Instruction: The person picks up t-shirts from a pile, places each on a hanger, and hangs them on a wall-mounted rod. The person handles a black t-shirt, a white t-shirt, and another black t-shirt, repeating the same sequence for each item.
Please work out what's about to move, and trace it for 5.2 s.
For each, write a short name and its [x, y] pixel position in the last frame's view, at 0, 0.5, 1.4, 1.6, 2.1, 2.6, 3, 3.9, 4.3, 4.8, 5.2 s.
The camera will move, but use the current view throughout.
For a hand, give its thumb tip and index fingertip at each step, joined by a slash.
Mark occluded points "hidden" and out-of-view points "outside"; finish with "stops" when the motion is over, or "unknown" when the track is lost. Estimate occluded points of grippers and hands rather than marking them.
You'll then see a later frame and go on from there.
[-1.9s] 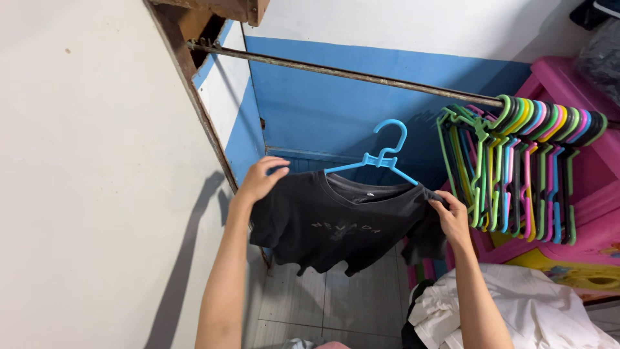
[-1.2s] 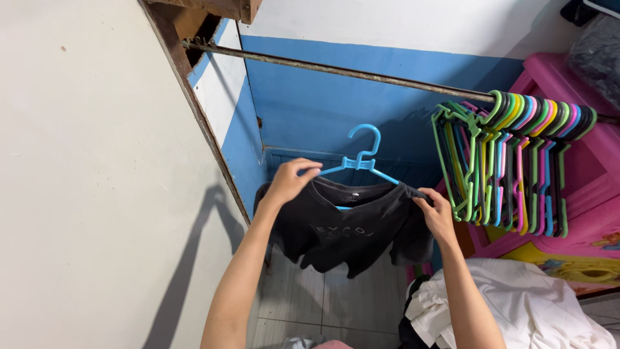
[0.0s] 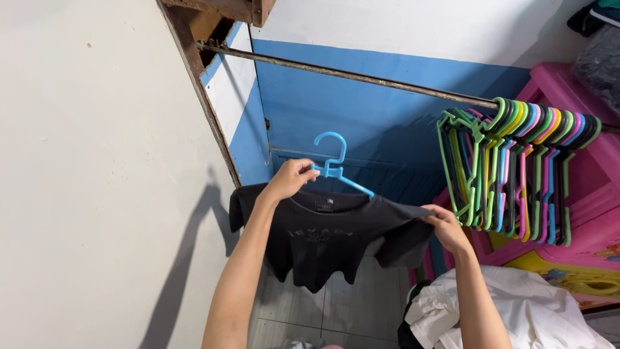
black printed t-shirt: [325, 236] [323, 243] [348, 239] [341, 227] [288, 211] [254, 201] [253, 210] [259, 165] [252, 161] stops
blue plastic hanger: [329, 172] [333, 179] [354, 162] [336, 142] [273, 100] [237, 84] [232, 92] [231, 82] [236, 79] stops
left hand: [317, 171]/[316, 177] [322, 176]/[325, 178] [361, 178]/[361, 172] [343, 160]/[344, 154] [274, 121]/[280, 116] [241, 106]/[245, 97] [238, 116]/[240, 105] [220, 131]/[220, 117] [283, 177]/[278, 156] [377, 223]/[373, 197] [440, 257]/[441, 229]
right hand: [421, 214]/[416, 209] [393, 225]/[386, 216] [372, 233]/[374, 220] [350, 216]/[355, 206] [279, 181]/[280, 176] [236, 152]/[238, 147] [230, 153]/[231, 148] [236, 173]/[231, 155] [290, 194]/[293, 165] [378, 229]/[392, 201] [438, 263]/[460, 238]

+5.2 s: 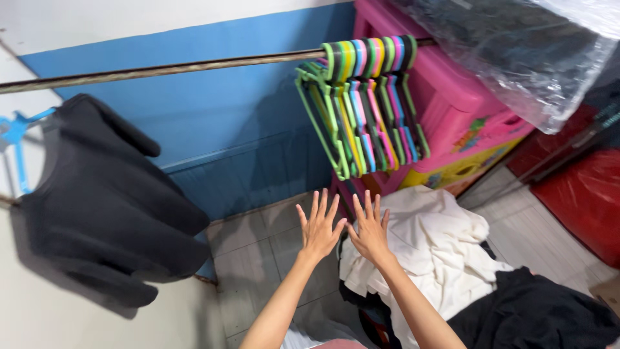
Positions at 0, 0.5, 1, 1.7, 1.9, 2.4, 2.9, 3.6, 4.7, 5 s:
white SUPERHARD t-shirt: [426, 247] [426, 247] [422, 235] [410, 228] [410, 226] [476, 238] [536, 339] [491, 321] [529, 280] [459, 276]
left hand: [345, 220]/[337, 195] [398, 221]/[396, 195] [402, 217]/[402, 193] [388, 192]/[384, 194] [391, 186]/[391, 190] [476, 174]/[474, 181] [578, 293]/[576, 294] [460, 255]/[473, 242] [454, 158]/[463, 158] [421, 195]/[420, 188]
right hand: [346, 225]/[355, 195] [407, 226]/[428, 203] [440, 232]/[469, 223] [441, 233]/[452, 235] [444, 232]/[455, 233] [542, 248]/[540, 243] outside outside/[571, 312] [601, 283]/[571, 269] [548, 262]/[539, 260]

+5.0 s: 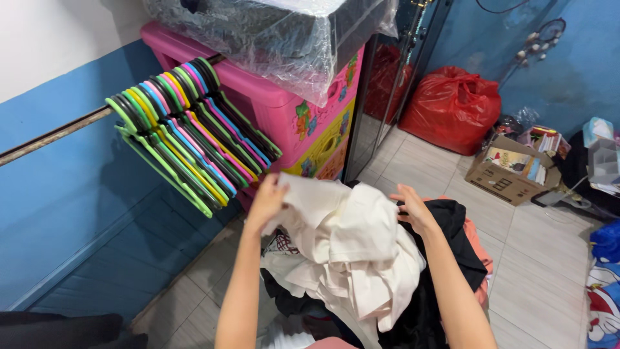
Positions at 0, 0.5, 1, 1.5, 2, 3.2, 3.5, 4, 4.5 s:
white SUPERHARD t-shirt: [349, 238] [342, 239] [338, 229] [335, 176] [373, 247] [367, 253] [391, 273] [374, 266] [374, 265]
left hand: [286, 187]/[285, 181] [298, 244]/[293, 208] [282, 205]/[277, 199] [275, 201]/[276, 186] [349, 264]/[341, 246] [270, 231]/[270, 232] [282, 248]/[278, 251] [298, 204]/[302, 197] [335, 215]/[334, 213]
right hand: [401, 187]/[399, 188] [350, 225]/[351, 209] [363, 196]/[359, 185] [406, 152]/[390, 146] [465, 215]/[459, 222] [468, 198]/[463, 194] [541, 255]/[527, 248] [461, 243]/[461, 237] [441, 236]/[445, 237]

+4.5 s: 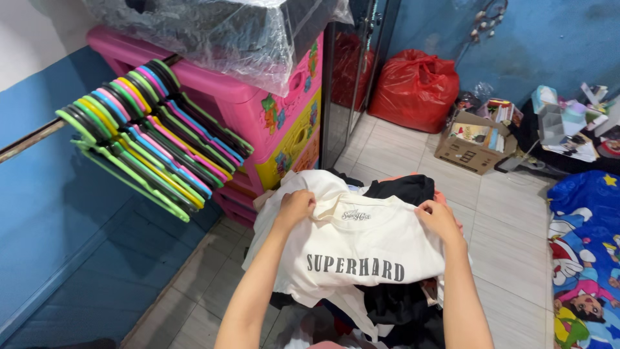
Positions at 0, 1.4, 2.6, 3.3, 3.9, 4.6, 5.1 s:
white SUPERHARD t-shirt: [356, 247] [363, 254] [361, 252] [239, 233] stops
light green plastic hanger: [102, 150] [102, 150] [102, 150] [102, 150] [102, 150] [89, 145] [82, 149]
left hand: [314, 203]/[313, 202] [300, 214]/[299, 215] [320, 190]/[320, 184] [207, 168]/[202, 160] [120, 192]/[99, 183] [120, 156]/[115, 151] [118, 162]/[112, 155]
right hand: [416, 210]/[420, 211] [462, 237]/[461, 236] [422, 218]/[426, 212] [294, 188]/[293, 181] [170, 217]/[162, 209] [156, 202]/[143, 187] [154, 206]/[134, 193]

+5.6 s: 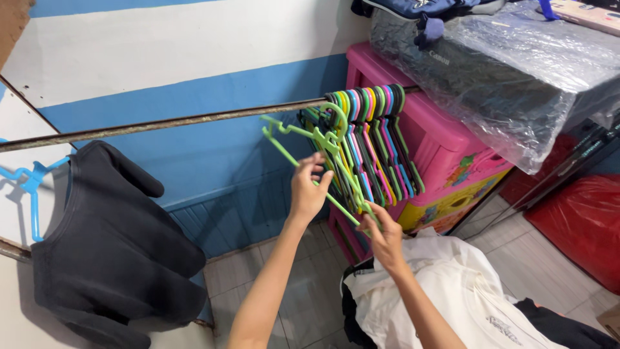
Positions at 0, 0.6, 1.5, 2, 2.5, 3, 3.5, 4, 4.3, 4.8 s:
white SUPERHARD t-shirt: [455, 301] [455, 301] [455, 301] outside outside outside outside outside outside outside
light green plastic hanger: [326, 143] [401, 224] [434, 265] [442, 266] [511, 283] [550, 313] [555, 308] [575, 321] [577, 323] [581, 327]
left hand: [329, 173]/[320, 154] [352, 240]/[347, 236] [388, 280]/[385, 274] [396, 278]/[391, 272] [450, 274]/[446, 266] [481, 296]/[476, 289] [484, 287]/[479, 280] outside/[530, 339] outside [455, 302]/[433, 304]
right hand: [367, 217]/[366, 203] [476, 277]/[468, 268] [536, 337]/[537, 329] outside outside outside/[584, 347] outside [578, 341]/[575, 325] [575, 337]/[574, 323] [584, 342]/[581, 326]

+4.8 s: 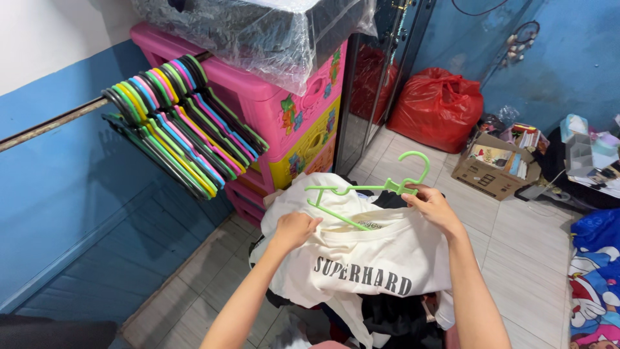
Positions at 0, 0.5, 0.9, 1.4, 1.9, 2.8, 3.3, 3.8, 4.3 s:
white SUPERHARD t-shirt: [364, 258] [363, 258] [362, 255] [347, 244] [348, 251] [344, 246] [349, 246] stops
light green plastic hanger: [399, 187] [396, 187] [400, 186] [380, 191] [376, 192] [392, 191] [389, 192] [380, 193] [377, 189]
left hand: [321, 221]/[309, 233] [331, 232]/[333, 234] [315, 212]/[310, 206] [280, 209]/[283, 200] [317, 226]/[326, 209] [264, 203]/[268, 206] [301, 206]/[296, 209] [323, 204]/[321, 200] [330, 209]/[326, 201]
right hand: [405, 197]/[403, 187] [402, 197]/[401, 186] [405, 197]/[403, 186] [390, 199]/[384, 189] [386, 199]/[379, 189] [400, 198]/[395, 195] [399, 199]/[393, 193] [394, 200]/[385, 192] [387, 198]/[383, 188]

